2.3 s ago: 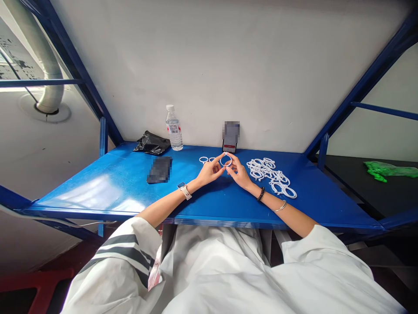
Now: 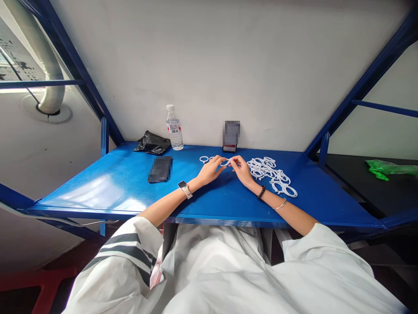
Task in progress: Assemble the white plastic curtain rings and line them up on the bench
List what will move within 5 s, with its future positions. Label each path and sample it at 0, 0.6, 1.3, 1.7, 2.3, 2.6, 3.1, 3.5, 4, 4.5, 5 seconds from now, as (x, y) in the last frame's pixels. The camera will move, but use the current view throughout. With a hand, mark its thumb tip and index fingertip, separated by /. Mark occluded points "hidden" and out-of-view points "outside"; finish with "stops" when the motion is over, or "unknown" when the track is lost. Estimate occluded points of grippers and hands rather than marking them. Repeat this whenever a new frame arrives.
left hand: (225, 166)/(227, 160) (226, 164)/(225, 159) (223, 160)/(222, 162) (222, 157)/(218, 166) (221, 156)/(216, 167) (220, 156)/(217, 166) (225, 162)/(223, 163) (228, 166)/(224, 163) (227, 164)/(223, 166) (224, 161)/(221, 170) (222, 160)/(219, 175)
right hand: (230, 160)/(230, 162) (228, 162)/(228, 163) (227, 162)/(226, 167) (228, 162)/(225, 167) (224, 166)/(223, 165) (225, 164)/(223, 167) (226, 163)/(223, 168) (226, 163)/(225, 169) (226, 164)/(225, 170) (226, 164)/(227, 171) (225, 165)/(226, 174)

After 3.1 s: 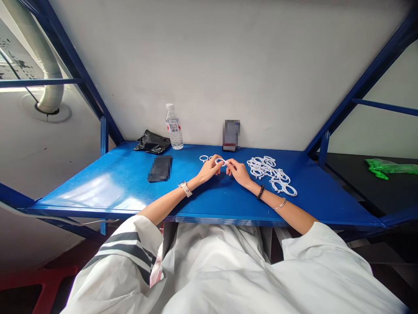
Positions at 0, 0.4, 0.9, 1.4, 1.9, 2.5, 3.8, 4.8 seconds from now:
left hand: (224, 161)/(223, 162) (228, 166)/(224, 163) (226, 163)/(223, 165) (224, 160)/(221, 169) (222, 159)/(218, 174) (223, 158)/(216, 172) (223, 159)/(222, 170) (221, 155)/(228, 167)
right hand: (226, 163)/(223, 167) (226, 163)/(225, 168) (226, 163)/(225, 169) (225, 163)/(227, 171) (225, 164)/(226, 173) (221, 171)/(226, 176) (221, 173)/(225, 181) (222, 171)/(222, 178)

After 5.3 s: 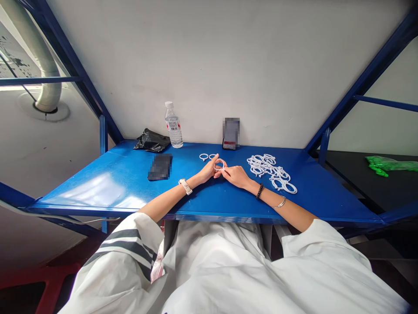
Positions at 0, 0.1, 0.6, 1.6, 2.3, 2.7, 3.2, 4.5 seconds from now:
white plastic curtain ring: (219, 165) (219, 165) (218, 165) (221, 163) (225, 158) stops
left hand: (220, 151)/(225, 167) (220, 151)/(225, 167) (220, 150)/(222, 166) (223, 155)/(227, 165) (228, 162)/(227, 166) (228, 164)/(226, 167) stops

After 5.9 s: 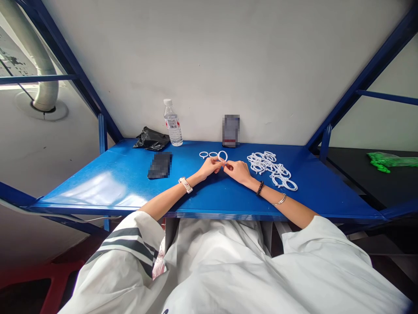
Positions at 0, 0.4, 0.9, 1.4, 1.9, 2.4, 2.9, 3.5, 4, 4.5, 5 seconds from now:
left hand: (229, 162)/(224, 164) (229, 163)/(220, 164) (233, 170)/(221, 169) (229, 162)/(224, 166) (224, 155)/(220, 158) stops
right hand: (226, 166)/(227, 171) (226, 162)/(226, 162) (228, 156)/(231, 165) (232, 152)/(229, 158) (226, 156)/(225, 160) (219, 165)/(220, 165) (225, 157)/(223, 162) (226, 158)/(226, 165) (225, 158)/(226, 167) stops

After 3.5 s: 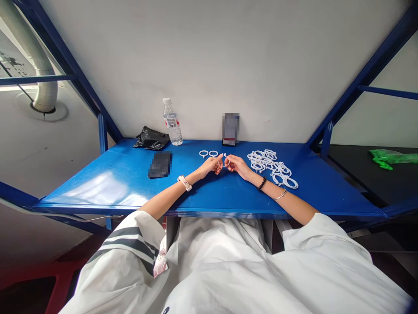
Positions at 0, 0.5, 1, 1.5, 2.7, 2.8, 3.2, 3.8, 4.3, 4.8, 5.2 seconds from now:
left hand: (225, 153)/(221, 168) (226, 153)/(220, 169) (227, 155)/(223, 165) (226, 155)/(220, 168) (227, 162)/(222, 171) (227, 163)/(222, 171) (227, 162)/(223, 170) (226, 163)/(222, 170) (226, 160)/(222, 172) (226, 158)/(220, 172) (226, 162)/(221, 175)
right hand: (226, 157)/(226, 163) (225, 157)/(227, 166) (228, 154)/(227, 163) (226, 156)/(228, 166) (226, 163)/(228, 168) (226, 163)/(228, 168) (226, 163)/(227, 167) (226, 164)/(228, 168) (226, 160)/(227, 164) (226, 159)/(227, 167) (225, 164)/(225, 172)

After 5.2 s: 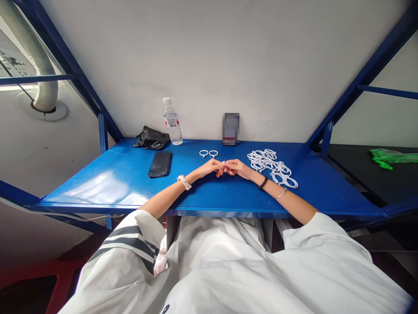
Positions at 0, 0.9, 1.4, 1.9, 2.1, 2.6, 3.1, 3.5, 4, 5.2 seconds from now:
white plastic curtain ring: (224, 164) (223, 161) (225, 159) (225, 158) (225, 159) (226, 156) (229, 156) (229, 156) (227, 157) (220, 162)
left hand: (226, 162)/(221, 174) (227, 162)/(224, 165) (227, 163)/(223, 164) (227, 162)/(224, 163) (227, 162)/(224, 163) (227, 162)/(224, 157) (227, 160)/(223, 160) stops
right hand: (226, 164)/(225, 172) (224, 162)/(226, 163) (224, 162)/(225, 159) (224, 163)/(223, 157) (224, 163)/(224, 160) (224, 162)/(228, 161) (224, 160)/(228, 161) (223, 159)/(226, 160) (226, 159)/(225, 157) (222, 161)/(223, 164)

